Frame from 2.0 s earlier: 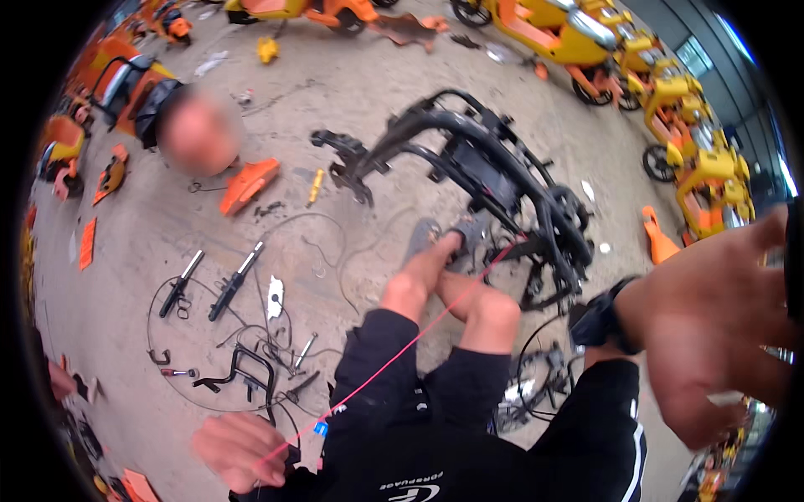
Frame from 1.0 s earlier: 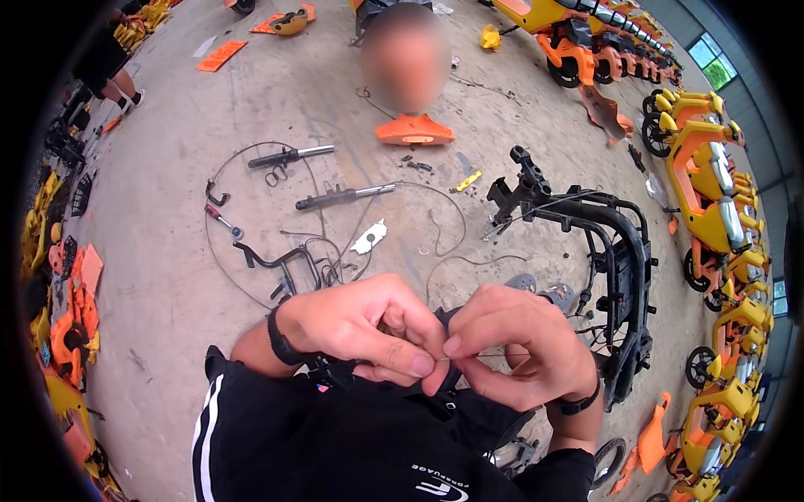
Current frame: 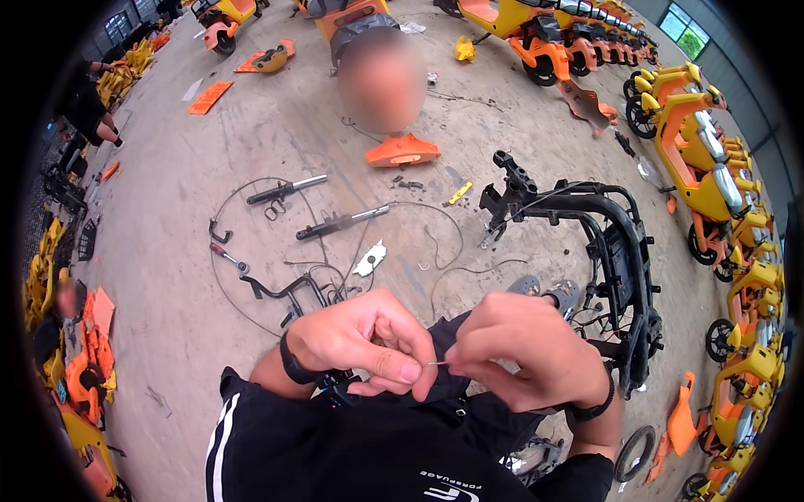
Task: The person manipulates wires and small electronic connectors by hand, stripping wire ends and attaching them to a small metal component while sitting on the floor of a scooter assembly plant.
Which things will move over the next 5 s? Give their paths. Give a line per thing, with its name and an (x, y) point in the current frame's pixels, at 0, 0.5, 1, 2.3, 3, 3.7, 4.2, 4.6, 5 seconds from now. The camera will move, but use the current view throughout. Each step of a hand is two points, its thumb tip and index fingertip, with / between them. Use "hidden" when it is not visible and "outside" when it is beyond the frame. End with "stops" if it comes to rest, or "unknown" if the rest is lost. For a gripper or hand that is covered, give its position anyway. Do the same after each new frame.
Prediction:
thin red wire: (445, 363) (430, 369) (416, 353) (429, 356) (511, 305) (526, 308) (491, 303) (527, 339) (461, 391)
left hand: (415, 375)/(419, 390) (412, 379)/(415, 392) (403, 366)/(410, 380) (393, 365)/(400, 376) (356, 281)/(335, 284) (378, 288)/(356, 283) (385, 287)/(335, 295) (422, 347)/(430, 362) (426, 402)/(430, 412)
right hand: (459, 374)/(452, 362) (444, 381)/(431, 358) (448, 363)/(410, 344) (446, 394)/(448, 376) (430, 493)/(419, 494) (445, 471)/(438, 470) (470, 465)/(466, 465) (599, 405)/(608, 394) (465, 403)/(473, 384)

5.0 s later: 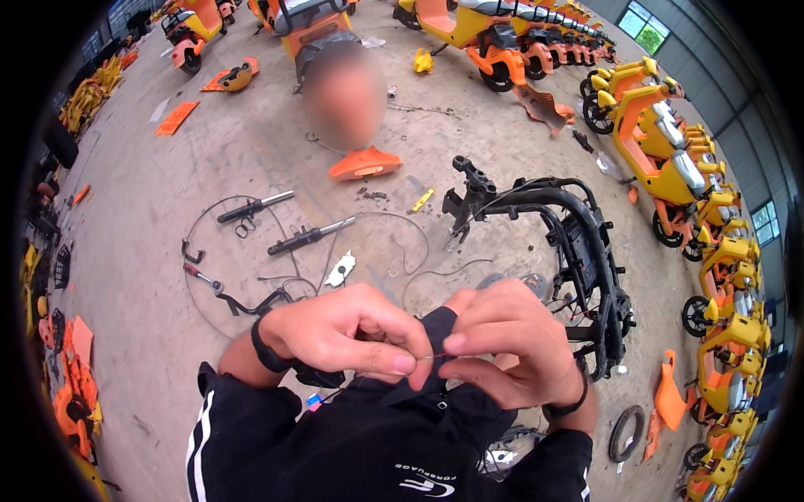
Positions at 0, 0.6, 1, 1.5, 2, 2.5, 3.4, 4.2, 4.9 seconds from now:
thin red wire: (440, 355) (441, 349) (441, 345) (430, 340) (420, 335) (413, 338) (402, 342) stops
left hand: (410, 369)/(415, 383) (411, 371)/(408, 383) (400, 364)/(399, 378) (398, 361)/(399, 376) (396, 355)/(397, 370) (404, 429)/(403, 427) (384, 356)/(387, 374) (376, 354)/(377, 373) (379, 361)/(380, 378)
right hand: (446, 368)/(450, 341) (440, 382)/(404, 371) (466, 352)/(463, 337) (431, 365)/(406, 347) (448, 352)/(428, 339) (453, 400)/(445, 379) (420, 350)/(408, 338) (419, 352)/(385, 339) (415, 357)/(422, 337)

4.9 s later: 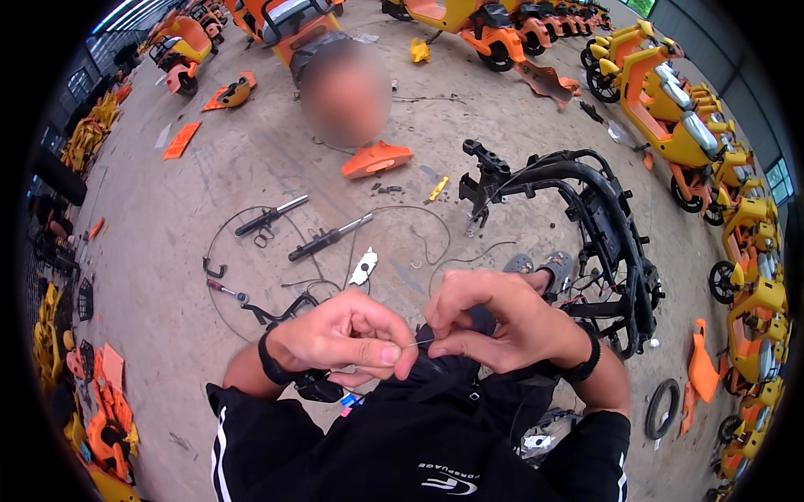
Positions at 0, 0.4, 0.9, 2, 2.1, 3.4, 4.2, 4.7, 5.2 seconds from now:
thin red wire: (423, 341) (419, 351) (424, 349) hidden hidden (499, 391) (559, 452) (585, 476) (585, 455)
left hand: (399, 357)/(402, 375) (399, 366)/(402, 380) (399, 363)/(401, 374) (397, 370)/(407, 384) (396, 370)/(406, 384) (431, 446)/(454, 447) (477, 442)/(502, 427) outside outside
right hand: (437, 350)/(441, 329) (444, 355)/(417, 338) (438, 360)/(412, 325) (443, 358)/(396, 331) (442, 357)/(397, 331) (516, 374)/(525, 361) (523, 405)/(527, 400) (565, 476)/(573, 463) outside

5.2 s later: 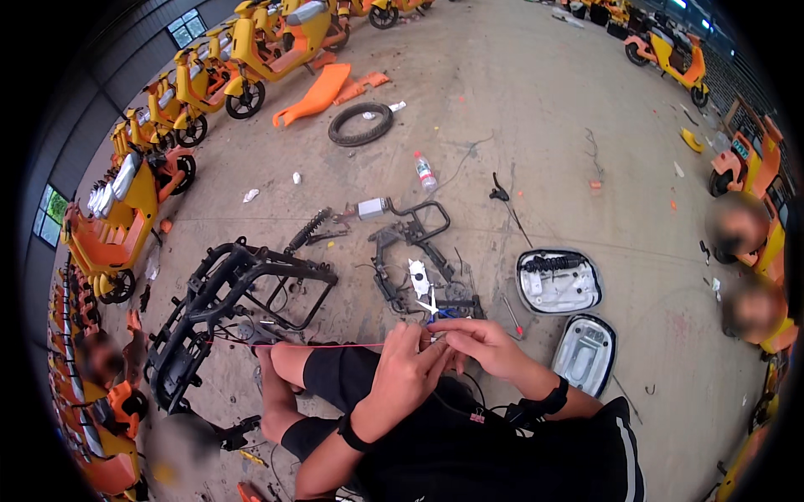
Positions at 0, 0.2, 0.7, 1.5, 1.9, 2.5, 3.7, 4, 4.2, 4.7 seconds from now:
thin red wire: (329, 345) (348, 341) (352, 338) (323, 331) (324, 330) (322, 329) (322, 324) (315, 323) (316, 326) (319, 329)
left hand: (447, 355)/(443, 346) (454, 359)/(448, 353) (445, 353)/(437, 343) (429, 333)/(428, 320) (429, 331)/(425, 321) (426, 327)/(420, 323) (417, 326)/(418, 315) (411, 327)/(414, 315) (414, 331)/(416, 317) (414, 340)/(417, 327)
right hand: (448, 340)/(431, 333) (448, 340)/(435, 336) (453, 320)/(447, 328) (455, 296)/(460, 314) (458, 297)/(458, 317) (458, 300)/(459, 317) (455, 284)/(457, 305) (456, 293)/(458, 314) (453, 302)/(458, 319) (443, 325)/(453, 333)

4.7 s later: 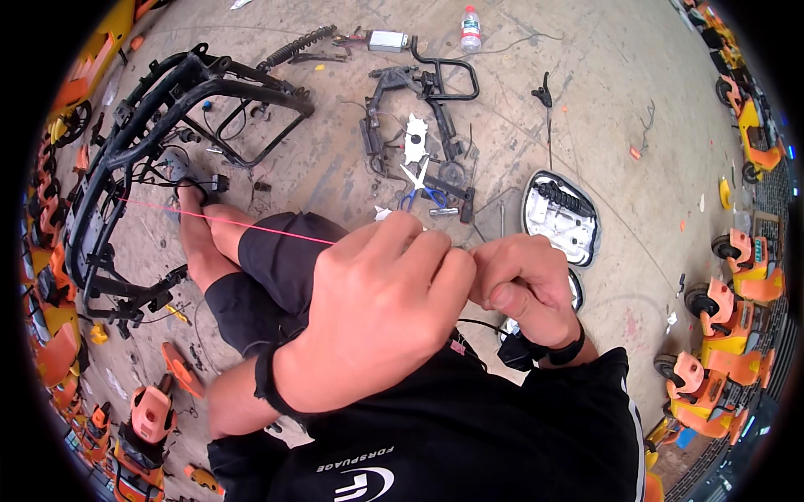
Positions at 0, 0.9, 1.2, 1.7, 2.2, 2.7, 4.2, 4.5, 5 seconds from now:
thin red wire: (258, 227) (263, 233) (269, 234) (270, 242) (257, 235) (247, 238) (353, 269) (252, 222) (245, 235)
left hand: (419, 281)/(440, 272) (423, 297)/(433, 282) (437, 292)/(435, 290) (421, 282)/(431, 274) (425, 289)/(445, 273) (440, 294)/(436, 287) (351, 280)/(341, 253) (164, 219)/(177, 197) (197, 225)/(222, 199)
right hand: (489, 294)/(489, 299) (479, 300)/(485, 300) (478, 297)/(484, 298) (479, 298)/(479, 302) (492, 299)/(490, 308) (480, 316)/(490, 312) (517, 274)/(507, 289) (529, 267)/(522, 280) (532, 233)/(522, 255)

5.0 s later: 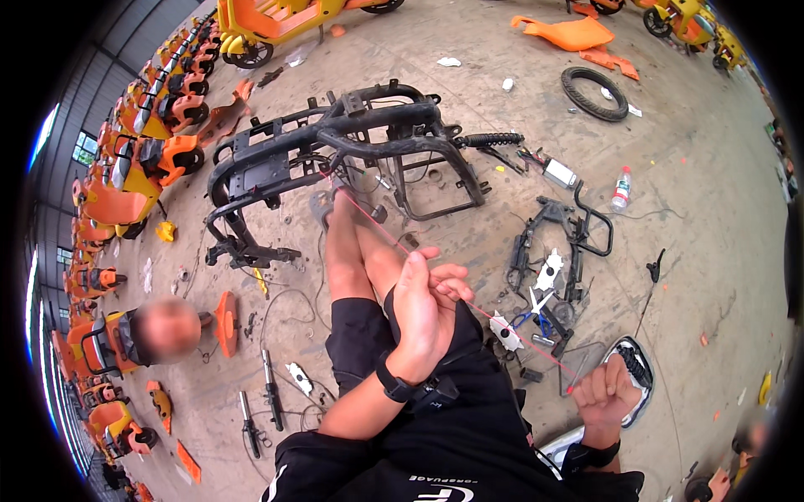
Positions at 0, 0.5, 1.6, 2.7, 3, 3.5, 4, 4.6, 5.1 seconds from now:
thin red wire: (452, 290) (496, 312) (407, 267) (319, 311) (313, 323) (305, 299) (292, 302) (331, 254) (319, 300)
left hand: (410, 255)/(439, 250) (429, 256)/(443, 245) (405, 275)/(421, 305) (292, 340)/(303, 372) (290, 342)/(298, 375) (291, 349)/(289, 374) (286, 353)/(291, 376) (307, 331)/(307, 357) (301, 378)/(300, 400)
right hand: (627, 377)/(612, 390) (629, 367)/(614, 381) (622, 317)/(616, 333) (418, 293)/(417, 305) (405, 298)/(408, 310) (367, 280)/(373, 303) (326, 212)/(321, 220) (355, 138)/(347, 149) (338, 202)/(329, 213)

